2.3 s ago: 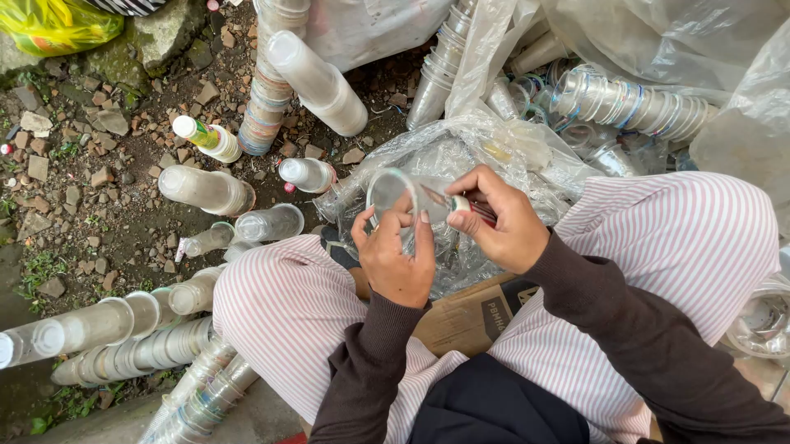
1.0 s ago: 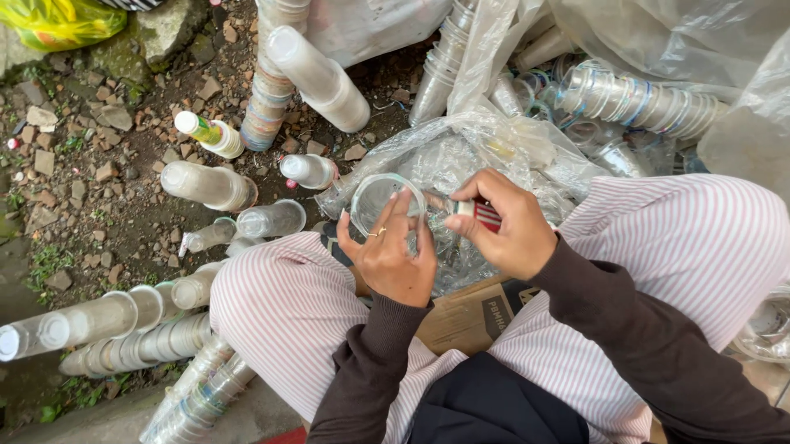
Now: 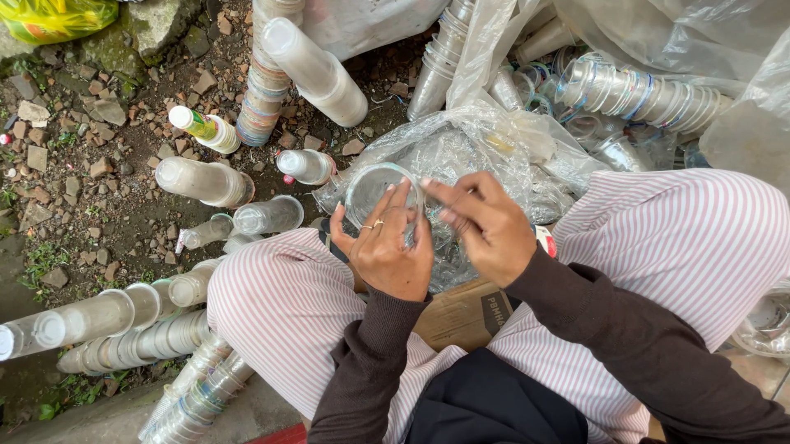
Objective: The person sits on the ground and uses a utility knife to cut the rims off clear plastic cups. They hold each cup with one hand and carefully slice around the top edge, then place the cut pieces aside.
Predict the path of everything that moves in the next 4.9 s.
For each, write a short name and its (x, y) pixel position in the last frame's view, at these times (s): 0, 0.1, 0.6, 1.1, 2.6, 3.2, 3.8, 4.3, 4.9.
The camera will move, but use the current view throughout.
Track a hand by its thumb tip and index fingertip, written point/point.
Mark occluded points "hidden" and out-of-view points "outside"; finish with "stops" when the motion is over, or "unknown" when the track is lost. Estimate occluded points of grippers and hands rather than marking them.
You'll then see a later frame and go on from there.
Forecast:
clear plastic cup: (385, 199) (390, 203) (394, 201) (402, 200) (415, 193) (426, 200) (406, 195) (414, 192) (406, 189)
red, white and blue utility knife: (494, 222) (487, 187) (475, 214) (477, 213) (471, 219) (499, 189) (472, 222) (475, 219) (481, 213)
left hand: (411, 203)/(418, 225) (417, 208)/(423, 231) (424, 216)/(422, 237) (433, 218)/(430, 236) (420, 218)/(421, 221) (426, 210)/(429, 207) (411, 213)/(412, 224) (425, 217)/(432, 226) (423, 210)/(420, 225)
right hand: (445, 207)/(428, 187) (472, 173)/(455, 145) (440, 221)/(431, 171) (447, 210)/(428, 189) (429, 225)/(445, 198) (476, 159)/(489, 149) (430, 235)/(434, 208) (434, 218)/(439, 197) (443, 221)/(446, 197)

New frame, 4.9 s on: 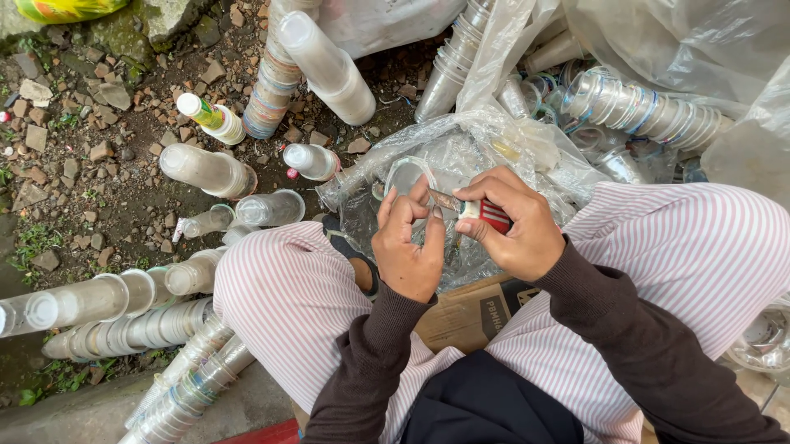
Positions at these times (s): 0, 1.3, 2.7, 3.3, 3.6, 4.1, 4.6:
clear plastic cup: (420, 187) (428, 197) (421, 192) (419, 197) (427, 203) (425, 196) (420, 197)
red, white and blue utility knife: (491, 216) (484, 211) (488, 212) (479, 219) (479, 195) (496, 208) (498, 198)
left hand: (435, 209)/(431, 224) (431, 209)/(426, 212) (431, 210)/(419, 204) (429, 218)/(431, 218) (443, 228)/(447, 227) (438, 209)/(437, 216) (431, 212)/(428, 224)
right hand: (454, 222)/(458, 198) (466, 209)/(462, 194) (463, 208)/(467, 199) (437, 220)/(453, 199) (441, 185)/(455, 179) (467, 202)/(467, 189) (485, 186)/(486, 179)

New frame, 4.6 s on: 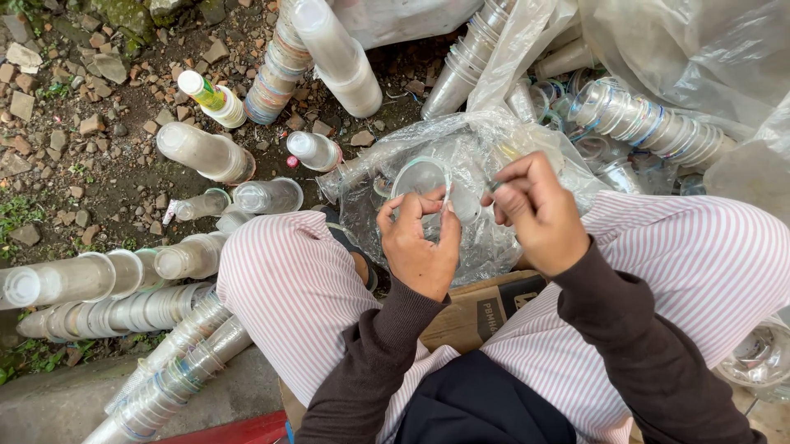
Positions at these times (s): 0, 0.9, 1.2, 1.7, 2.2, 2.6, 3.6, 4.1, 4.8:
clear plastic cup: (434, 191) (442, 200) (437, 202) (434, 207) (427, 207) (435, 203) (411, 182) (414, 184) (427, 190)
red, white and blue utility knife: (512, 197) (501, 212) (507, 197) (497, 233) (495, 239) (518, 226) (487, 215) (486, 214) (492, 223)
left hand: (445, 207)/(442, 219) (461, 222)/(466, 226) (456, 221)/(456, 227) (441, 201)/(449, 184) (436, 197)/(444, 196) (436, 206)/(428, 188) (424, 199)/(423, 204) (429, 204)/(426, 213) (439, 202)/(431, 228)
right hand: (501, 185)/(500, 178) (466, 204)/(484, 195) (517, 150)/(506, 165) (502, 181)/(484, 206) (495, 190)/(480, 214) (558, 142)/(516, 176) (459, 224)/(454, 185) (462, 217)/(452, 182) (475, 222)/(461, 190)

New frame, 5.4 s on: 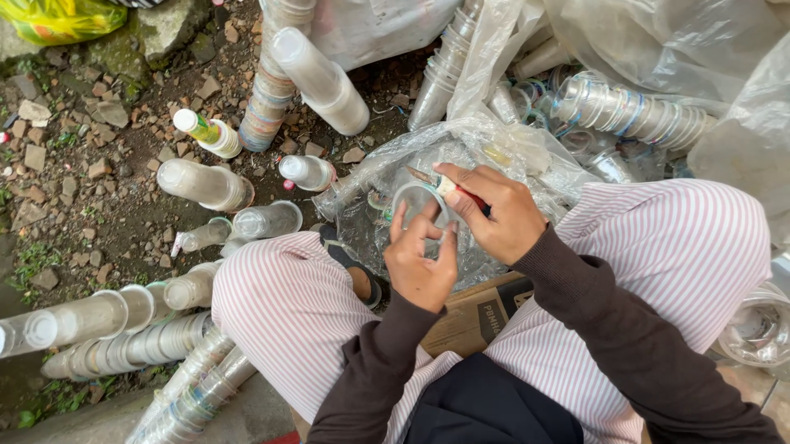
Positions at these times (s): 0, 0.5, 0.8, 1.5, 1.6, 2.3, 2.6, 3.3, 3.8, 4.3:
clear plastic cup: (420, 207) (416, 196) (424, 202) (418, 197) (422, 195) (431, 188) (420, 188) (411, 195) (421, 201) (407, 201)
red, white and blue utility knife: (469, 200) (475, 215) (481, 206) (472, 218) (471, 211) (492, 198) (472, 217) (469, 216) (471, 218) (480, 226)
left hand: (447, 223)/(443, 244) (421, 206)/(430, 204) (434, 215)/(444, 206) (422, 209)/(432, 211) (423, 209)/(437, 201) (439, 213)/(444, 201) (423, 211)/(421, 194) (415, 217)/(417, 228) (426, 213)/(431, 217) (416, 211)/(425, 205)
right hand: (452, 193)/(437, 166) (450, 218)/(439, 190) (457, 206)/(445, 173) (448, 215)/(421, 183) (457, 199)/(424, 174) (489, 180)/(463, 150) (462, 220)/(442, 180) (434, 229)/(414, 191) (445, 214)/(428, 174) (453, 232)/(439, 192)

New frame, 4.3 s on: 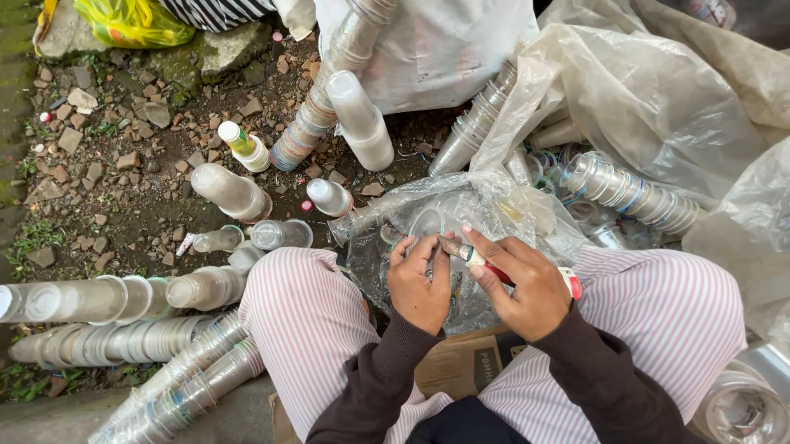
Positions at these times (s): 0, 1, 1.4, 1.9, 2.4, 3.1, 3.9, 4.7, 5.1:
clear plastic cup: (434, 234) (417, 235) (421, 239) (424, 242) (447, 259) (437, 218) (434, 236) (444, 245) (441, 245)
red, white and blue utility knife: (500, 269) (489, 272) (486, 269) (486, 271) (551, 254) (497, 264) (492, 255) (505, 253) (494, 251)
left hand: (442, 245)/(451, 241) (434, 252)/(437, 244) (437, 255)/(440, 248) (439, 258)/(446, 254) (432, 282)/(442, 271) (455, 259)/(456, 244) (451, 270)/(444, 268) (449, 259)/(446, 263) (446, 260)/(447, 266)
right hand: (473, 270)/(465, 231) (469, 274)/(457, 235) (462, 269)/(452, 231) (461, 267)/(450, 231) (516, 250)/(508, 214) (478, 279)/(477, 242) (479, 271)/(474, 237) (493, 267)/(478, 235) (470, 271)/(469, 232)

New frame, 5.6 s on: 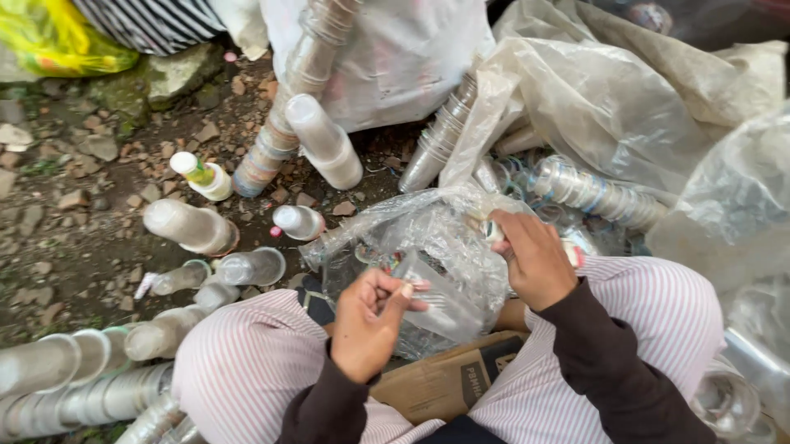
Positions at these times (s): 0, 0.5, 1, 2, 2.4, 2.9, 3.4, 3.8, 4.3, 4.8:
clear plastic cup: (432, 296) (409, 266) (403, 262) (415, 262) (420, 265) (451, 289) (428, 275) (446, 265) (436, 247) (436, 245)
red, white and blue utility knife: (518, 239) (455, 273) (455, 279) (471, 271) (474, 274) (519, 244) (500, 268) stops
left hand: (409, 295)/(400, 297) (422, 283)/(416, 285) (420, 277)/(420, 288) (426, 289)/(413, 299) (432, 295)/(420, 308) (444, 317)/(426, 339) (442, 307)/(432, 324) (456, 300)/(457, 303) (416, 275)/(406, 237) (404, 269)/(405, 235)
right hand: (500, 247)/(492, 216) (438, 284)/(434, 254) (443, 297)/(432, 259) (449, 291)/(440, 259) (454, 291)/(449, 258) (495, 248)/(491, 219) (477, 280)/(466, 254) (477, 267)/(482, 265) (466, 264)/(475, 266) (467, 266)/(478, 258)

